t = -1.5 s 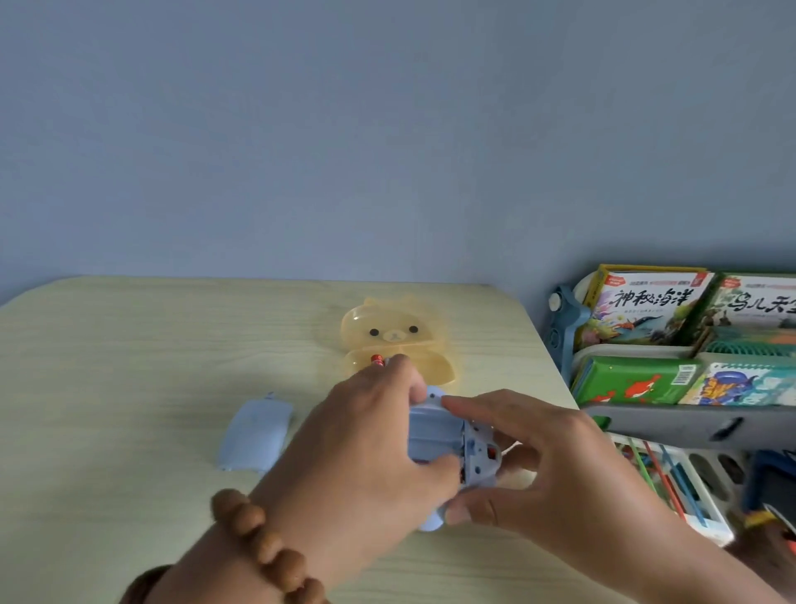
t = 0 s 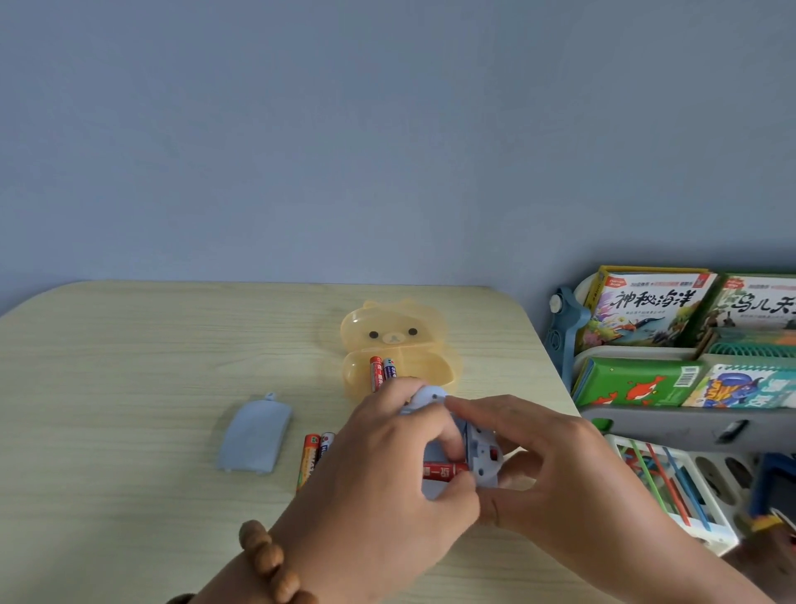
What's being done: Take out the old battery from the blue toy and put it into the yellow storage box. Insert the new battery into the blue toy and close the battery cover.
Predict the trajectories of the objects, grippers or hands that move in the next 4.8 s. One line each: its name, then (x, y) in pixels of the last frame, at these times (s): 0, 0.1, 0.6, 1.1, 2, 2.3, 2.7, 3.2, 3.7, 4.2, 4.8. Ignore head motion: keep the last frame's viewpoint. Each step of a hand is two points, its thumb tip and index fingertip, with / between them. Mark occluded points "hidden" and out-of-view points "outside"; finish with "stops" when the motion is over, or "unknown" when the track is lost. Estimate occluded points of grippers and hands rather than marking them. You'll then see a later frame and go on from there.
blue airplane toy: (448, 448) (447, 449) (430, 452) (431, 451) (430, 454) (429, 454) (432, 460) (435, 465) (436, 464) (426, 454) (431, 455)
red battery: (442, 472) (433, 469) (357, 363) (362, 355) (358, 380) stops
orange battery: (308, 460) (308, 460) (308, 460) (308, 460) (308, 460) (312, 380) (419, 394) (439, 417) (450, 427) (425, 432) (425, 432)
left hand: (481, 470)/(459, 458) (478, 467)/(459, 459) (384, 322)/(389, 315) (391, 389)/(384, 344) (321, 511)/(345, 414) (329, 428)/(344, 384) (426, 414)/(437, 383) (440, 424)/(465, 397) (445, 421)/(445, 424) (454, 533)/(445, 392) (367, 548)/(384, 366)
right hand: (463, 513)/(440, 412) (456, 520)/(439, 409) (449, 528)/(435, 411) (448, 530)/(433, 415) (449, 538)/(437, 414) (448, 541)/(437, 414) (448, 534)/(435, 411) (449, 524)/(436, 429) (444, 527)/(434, 413) (450, 529)/(443, 416) (456, 522)/(450, 419)

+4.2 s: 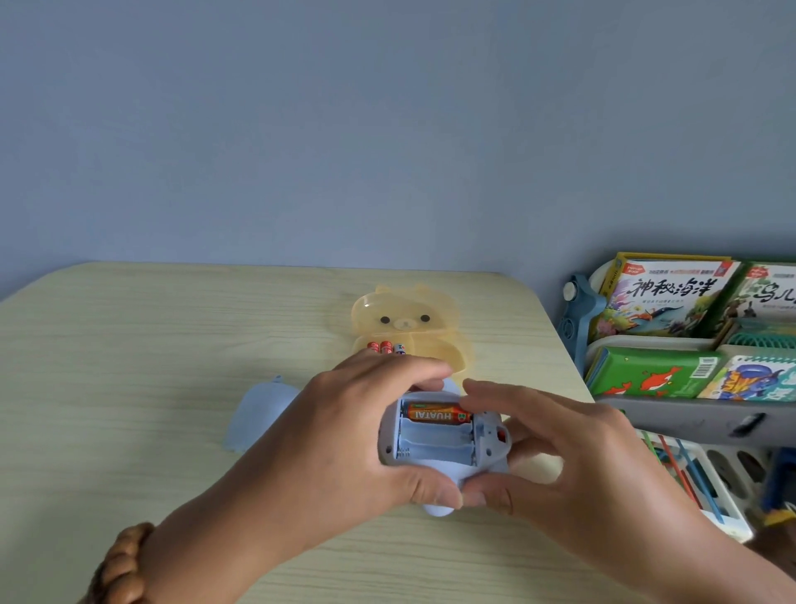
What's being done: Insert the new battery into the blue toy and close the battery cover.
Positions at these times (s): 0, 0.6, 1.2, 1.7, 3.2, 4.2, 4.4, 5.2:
blue airplane toy: (440, 438) (445, 440) (441, 435) (444, 440) (441, 437) (436, 437) (434, 437) (447, 456)
dark blue battery: (334, 444) (334, 444) (340, 399) (436, 410) (437, 431) (430, 440) stops
orange battery: (353, 445) (353, 445) (353, 445) (353, 445) (353, 445) (349, 437) (326, 384) (455, 417)
left hand: (469, 518)/(461, 375) (380, 531)/(397, 348) (364, 440)/(365, 396) (454, 424)/(434, 407) (432, 418)/(412, 385) (366, 473)/(373, 402) (330, 404)/(357, 367) (478, 433)/(477, 414)
right hand: (464, 514)/(458, 399) (470, 508)/(465, 403) (463, 508)/(459, 398) (460, 505)/(456, 397) (454, 511)/(451, 400) (453, 510)/(448, 406) (450, 512)/(448, 404) (456, 505)/(452, 416)

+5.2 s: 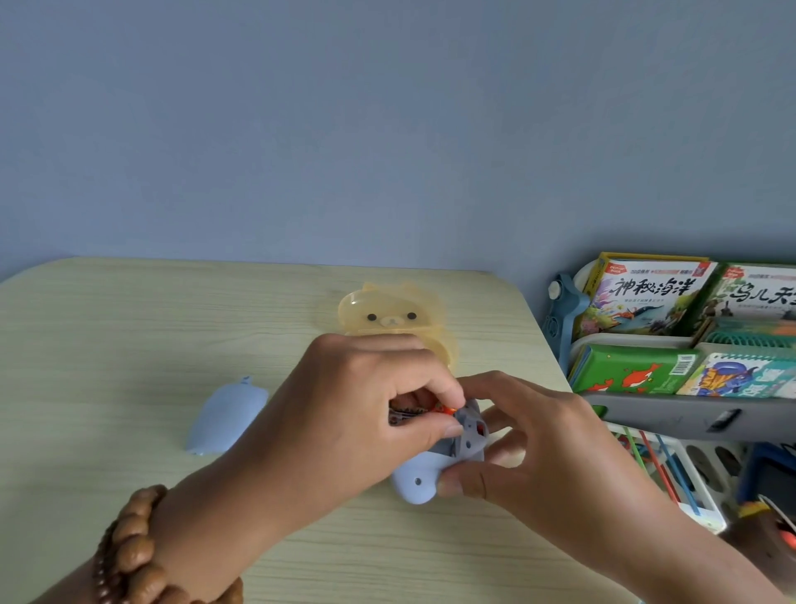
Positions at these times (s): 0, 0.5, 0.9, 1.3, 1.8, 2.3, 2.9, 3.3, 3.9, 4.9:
blue airplane toy: (429, 448) (430, 450) (430, 450) (427, 437) (416, 435) (416, 436) (411, 449) (406, 448) (415, 458) (417, 461)
blue battery cover: (228, 416) (228, 416) (228, 416) (228, 416) (228, 416) (228, 416) (228, 416) (272, 373) (413, 398) (407, 434)
orange battery: (435, 410) (438, 438) (441, 448) (410, 453) (410, 453) (410, 453) (410, 453) (410, 453) (410, 453) hidden
left hand: (458, 425)/(457, 407) (454, 449)/(459, 443) (445, 433)/(445, 441) (467, 471)/(459, 407) (449, 517)/(437, 373) (444, 514)/(437, 378) (291, 378)/(256, 332) (305, 381)/(299, 332) (422, 430)/(431, 355) (419, 467)/(435, 402)
right hand: (437, 497)/(434, 409) (441, 507)/(432, 405) (439, 499)/(429, 398) (444, 491)/(434, 404) (443, 442)/(437, 395) (436, 441)/(435, 396) (419, 504)/(432, 392) (415, 503)/(426, 396) (417, 502)/(429, 403) (417, 501)/(431, 403)

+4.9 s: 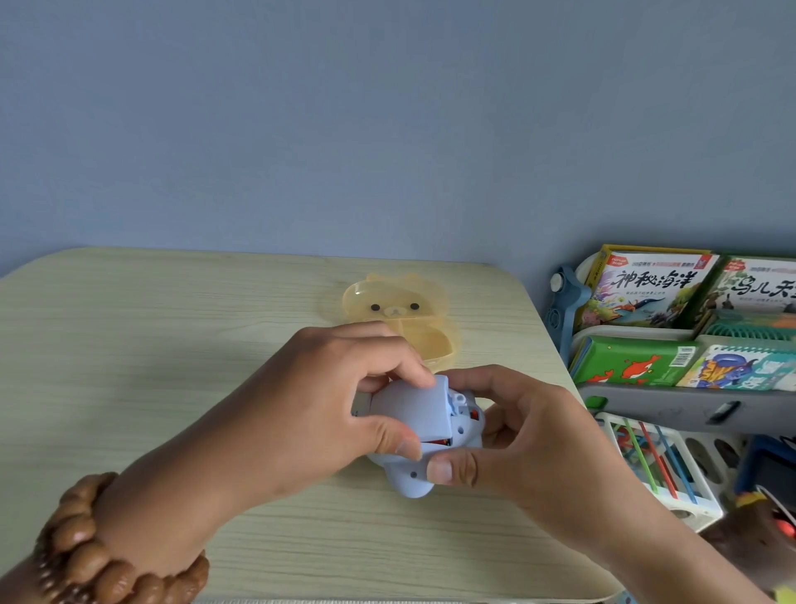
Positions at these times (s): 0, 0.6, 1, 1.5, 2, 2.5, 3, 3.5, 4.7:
blue airplane toy: (420, 441) (421, 443) (413, 444) (415, 440) (407, 436) (406, 433) (411, 440) stops
blue battery cover: (412, 408) (415, 411) (406, 420) (406, 425) (394, 430) (391, 430) (396, 439) (399, 437) (403, 439)
black screwdriver: hidden hidden hidden hidden (556, 422) (560, 363) (497, 393) (498, 384) (487, 382)
left hand: (423, 447)/(438, 384) (434, 446)/(435, 383) (429, 453)/(436, 394) (424, 459)/(437, 403) (422, 471)/(429, 401) (424, 470)/(428, 398) (436, 481)/(439, 407) (435, 480)/(441, 400) (435, 479)/(451, 405)
right hand: (421, 478)/(434, 386) (450, 389)/(437, 390) (456, 399)/(432, 396) (456, 396)/(432, 386) (535, 394)/(530, 357) (552, 361)/(538, 358) (519, 382)/(498, 396) (478, 373)/(490, 362) (425, 390)/(483, 379)

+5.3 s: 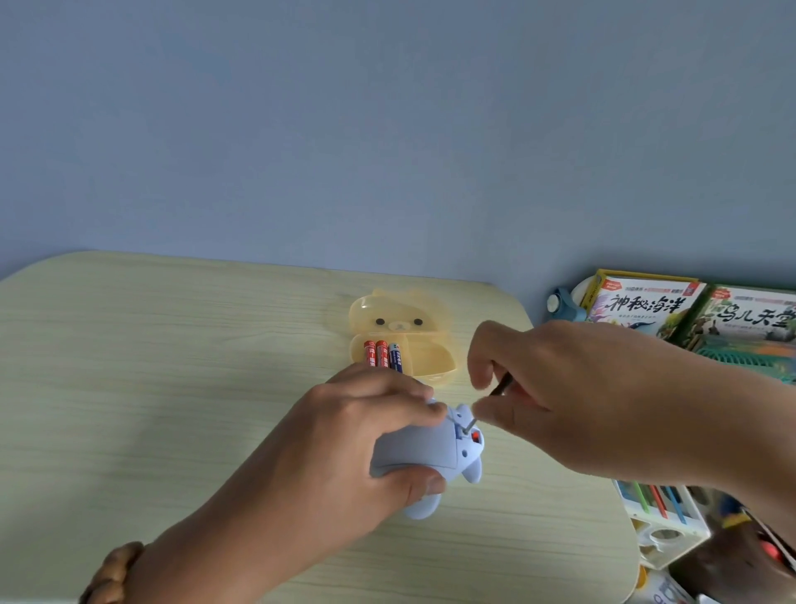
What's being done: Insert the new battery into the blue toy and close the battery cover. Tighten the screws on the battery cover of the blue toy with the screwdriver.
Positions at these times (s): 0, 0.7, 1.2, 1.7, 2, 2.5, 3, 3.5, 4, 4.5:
blue airplane toy: (422, 451) (422, 453) (421, 452) (420, 451) (419, 453) (416, 452) (417, 451) (416, 395) (381, 230) (373, 257)
black screwdriver: (496, 392) (484, 412) (482, 419) (494, 413) (548, 396) (522, 419) stops
left hand: (445, 488)/(450, 418) (448, 490)/(452, 420) (448, 491)/(449, 419) (446, 488)/(450, 417) (440, 493)/(445, 423) (437, 488)/(442, 419) (444, 474)/(440, 409) (413, 424)/(410, 340) (362, 245)/(370, 206) (353, 275)/(357, 239)
right hand: (462, 391)/(484, 383) (453, 385)/(516, 400) (456, 396)/(513, 405) (468, 397)/(511, 410) (511, 392)/(525, 408) (507, 407)/(525, 428) (441, 502)/(429, 400) (436, 482)/(439, 362) (395, 241)/(399, 223) (384, 270)/(388, 250)

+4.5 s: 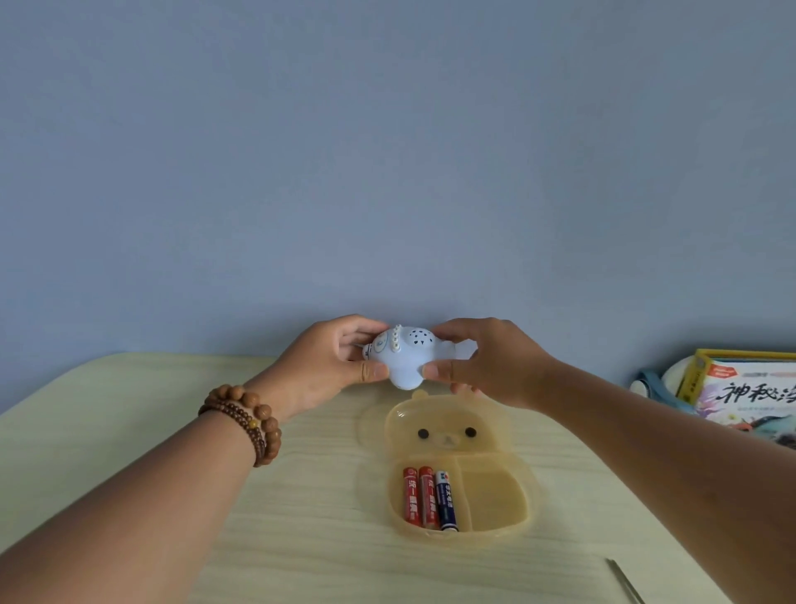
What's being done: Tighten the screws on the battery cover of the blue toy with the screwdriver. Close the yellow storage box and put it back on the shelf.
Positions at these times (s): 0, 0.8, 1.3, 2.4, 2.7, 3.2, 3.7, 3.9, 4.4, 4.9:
blue airplane toy: (410, 352) (410, 373) stops
yellow bear storage box: (454, 463) (454, 463) (459, 579) outside outside outside outside outside outside outside
black screwdriver: (626, 583) (626, 583) (626, 583) (626, 583) (626, 583) (626, 583) (626, 583) (626, 583) (626, 583) (646, 602)
left hand: (388, 374)/(390, 331) (384, 399)/(373, 349) outside outside outside outside outside outside outside outside/(420, 543)
right hand: (424, 369)/(427, 342) (459, 394)/(473, 349) (502, 483)/(487, 456) outside unknown

